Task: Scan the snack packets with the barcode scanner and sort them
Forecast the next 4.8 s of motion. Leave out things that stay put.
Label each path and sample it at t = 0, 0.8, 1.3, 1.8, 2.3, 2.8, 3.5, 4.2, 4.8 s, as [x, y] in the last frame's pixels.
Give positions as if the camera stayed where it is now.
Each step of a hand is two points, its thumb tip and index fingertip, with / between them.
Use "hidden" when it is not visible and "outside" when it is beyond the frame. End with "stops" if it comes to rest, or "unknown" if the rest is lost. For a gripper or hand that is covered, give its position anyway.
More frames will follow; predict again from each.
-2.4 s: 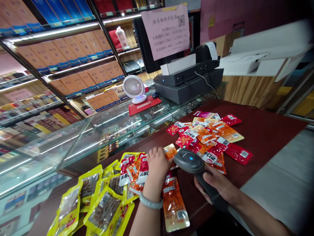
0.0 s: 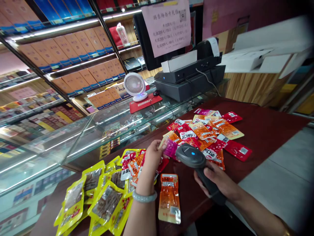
barcode scanner: [199, 166] [198, 167] [198, 167] [198, 167] [199, 169] [210, 166] [206, 165] [186, 172] [192, 167]
magenta snack packet: [169, 148] [175, 139] [174, 142] stops
long orange snack packet: [169, 198] [169, 198] [169, 198] [169, 198] [176, 197] [179, 149] [167, 137] stops
red and white snack packet: hidden hidden hidden hidden hidden hidden [146, 163] [146, 160] [161, 149]
left hand: [165, 146]/[163, 144] [173, 147]/[164, 134] [162, 165]/[157, 157] [160, 160]/[153, 153] [171, 201]/[161, 195] [168, 149]/[165, 150] [173, 142]/[170, 138] [143, 165]/[140, 167] [157, 150]/[157, 149]
right hand: [204, 169]/[198, 175] [204, 171]/[198, 178] [204, 169]/[198, 175] [204, 171]/[197, 175] [206, 175]/[200, 180] [215, 170]/[209, 175] [208, 166]/[204, 171] [187, 172]/[186, 177] [195, 166]/[190, 171]

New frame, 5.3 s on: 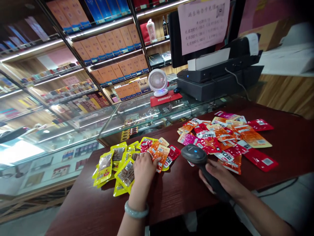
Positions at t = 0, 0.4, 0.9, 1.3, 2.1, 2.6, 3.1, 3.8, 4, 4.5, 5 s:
barcode scanner: [201, 165] [199, 167] [208, 165] [204, 166] [205, 165] [204, 165] [197, 163] [207, 161] [206, 163] [195, 166] [199, 160]
red and white snack packet: [183, 145] [186, 153] [191, 165] stops
orange snack packet: [161, 155] [171, 154] [191, 138] [196, 137] [196, 137] [196, 137] [196, 137] hidden hidden hidden hidden
red and white snack packet: [172, 156] [171, 156] [171, 155] [171, 155] [184, 139] [206, 144] [206, 144] hidden hidden hidden hidden
orange snack packet: hidden [160, 146] [160, 146] [160, 146] [160, 146] [162, 145] [168, 146] [191, 133] [205, 135] stops
red and white snack packet: hidden hidden hidden hidden hidden hidden hidden [159, 150] [161, 149] [166, 147] [170, 146]
left hand: [157, 157]/[150, 159] [167, 157]/[162, 155] [181, 146]/[177, 138] [166, 161]/[161, 154] [182, 148]/[177, 141] [160, 150]/[154, 146] [164, 150]/[161, 145] [184, 141]/[181, 133] [180, 148]/[177, 137] [165, 150]/[159, 145] [169, 149]/[165, 142]
right hand: [204, 164]/[201, 170] [203, 167]/[198, 173] [211, 165]/[205, 169] [207, 166]/[203, 170] [209, 164]/[204, 169] [207, 165]/[203, 171] [200, 162]/[195, 166] [211, 161]/[205, 167] [210, 163]/[205, 169] [198, 165]/[194, 169] [202, 158]/[197, 164]

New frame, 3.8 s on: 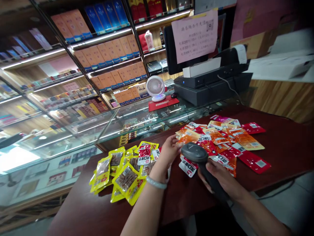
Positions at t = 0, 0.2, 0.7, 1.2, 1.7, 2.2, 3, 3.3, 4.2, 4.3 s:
barcode scanner: [201, 165] [201, 167] [191, 170] [194, 163] [192, 167] [172, 164] [184, 156] [193, 158] [186, 169] [185, 173]
orange snack packet: [187, 137] [201, 139] stops
red and white snack packet: [156, 154] [158, 153] [164, 152] [167, 150] [189, 140] stops
red and white snack packet: [144, 154] [144, 154] [144, 154] [144, 154] [144, 154] [144, 153] [158, 146] [183, 161] stops
yellow snack packet: [160, 168] [160, 168] [160, 168] [160, 168] [160, 168] [160, 168] [160, 168] [160, 168] [158, 160] [158, 151]
left hand: [181, 145]/[177, 137] [177, 152]/[173, 141] [163, 155]/[156, 149] [166, 154]/[163, 147] [166, 146]/[162, 142] [146, 155]/[138, 155] [159, 148]/[155, 147] [178, 142]/[176, 138] [153, 158]/[152, 157] [152, 151]/[152, 151]
right hand: [205, 164]/[200, 171] [204, 166]/[200, 173] [193, 169]/[191, 173] [196, 161]/[193, 168] [194, 166]/[192, 171] [173, 163]/[175, 170] [186, 153]/[179, 158] [194, 155]/[192, 165] [188, 167]/[186, 175] [186, 171]/[185, 177]

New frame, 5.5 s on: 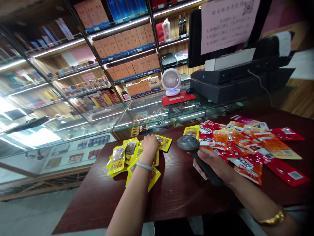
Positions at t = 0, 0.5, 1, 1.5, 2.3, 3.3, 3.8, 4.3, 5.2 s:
barcode scanner: [195, 154] [196, 155] [200, 152] [206, 157] [180, 173] [202, 163] [200, 169] [172, 187] [201, 175]
yellow snack packet: [156, 157] [155, 157] [176, 141] [193, 140] [193, 140] [193, 140] [193, 140] [193, 140] hidden
yellow snack packet: [163, 142] [163, 142] [163, 142] [163, 142] [163, 142] [174, 139] [193, 141] stops
yellow snack packet: hidden hidden hidden hidden hidden [136, 168] [144, 161] [148, 178] [173, 154]
left hand: [160, 140]/[155, 139] [162, 146]/[154, 140] [174, 147]/[169, 139] [186, 142]/[182, 131] [147, 155]/[141, 149] [164, 131]/[163, 135] [148, 162]/[144, 158] [147, 187]/[140, 189] [168, 158]/[166, 159]
right hand: [197, 151]/[197, 159] [199, 152]/[197, 159] [202, 149]/[201, 159] [210, 154]/[203, 161] [180, 169]/[176, 174] [205, 160]/[199, 165] [202, 170]/[201, 175] [171, 187]/[168, 186] [205, 176]/[201, 185]

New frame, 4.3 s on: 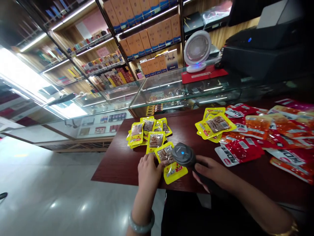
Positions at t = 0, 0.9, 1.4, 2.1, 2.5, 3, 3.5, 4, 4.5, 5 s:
barcode scanner: [193, 166] [232, 160] [237, 159] [187, 158] [193, 155] [198, 147] [187, 151] [189, 152] [191, 154] [200, 154]
yellow snack packet: [166, 154] [199, 134] [201, 135] [215, 146] stops
yellow snack packet: [156, 142] [156, 142] [156, 142] [156, 145] [165, 145] [205, 135] [202, 135] stops
yellow snack packet: [148, 125] [148, 125] [148, 125] [148, 125] [148, 125] [148, 125] [148, 125] [156, 135] [159, 137] [170, 135]
left hand: [163, 161]/[157, 161] [189, 138]/[186, 139] [190, 138]/[187, 138] [155, 151]/[145, 144] [162, 152]/[159, 153] [187, 142]/[188, 131] [175, 153]/[168, 136] [155, 142]/[151, 137] [155, 139]/[151, 136] [162, 129]/[161, 135]
right hand: [193, 165]/[187, 164] [241, 162]/[229, 169] [246, 161]/[230, 165] [186, 157]/[183, 160] [194, 152]/[192, 158] [201, 144]/[196, 150] [187, 149]/[187, 155] [190, 149]/[187, 152] [191, 151]/[186, 153] [202, 153]/[195, 155]

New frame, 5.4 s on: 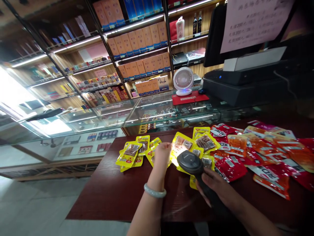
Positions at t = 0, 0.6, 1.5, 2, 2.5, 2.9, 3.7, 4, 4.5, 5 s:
barcode scanner: [197, 174] [207, 170] [194, 180] [196, 180] [197, 172] [197, 170] [193, 175] [191, 168] [153, 163] [168, 157]
yellow snack packet: [180, 148] [182, 148] [206, 159] [206, 159] hidden hidden hidden hidden hidden hidden
yellow snack packet: [153, 155] [153, 155] [163, 164] [170, 151] [228, 171] stops
yellow snack packet: hidden [158, 146] [158, 146] [158, 146] [158, 149] [164, 155] [169, 146] [185, 149] stops
yellow snack packet: [130, 153] [130, 153] [130, 153] [130, 153] [130, 153] [130, 153] [130, 153] [130, 153] [131, 153] [145, 150]
left hand: [171, 146]/[173, 150] [175, 145]/[176, 148] [156, 154]/[151, 152] [164, 145]/[158, 144] [165, 153]/[155, 146] [163, 151]/[156, 148] [164, 144]/[162, 144] [173, 144]/[172, 142] [132, 157]/[123, 157] [142, 152]/[137, 151]
right hand: [199, 173]/[196, 178] [207, 171]/[204, 176] [194, 180]/[189, 179] [198, 179]/[192, 180] [197, 171]/[196, 176] [196, 168]/[195, 174] [194, 175]/[187, 174] [192, 167]/[189, 172] [150, 155]/[148, 163] [166, 150]/[166, 158]

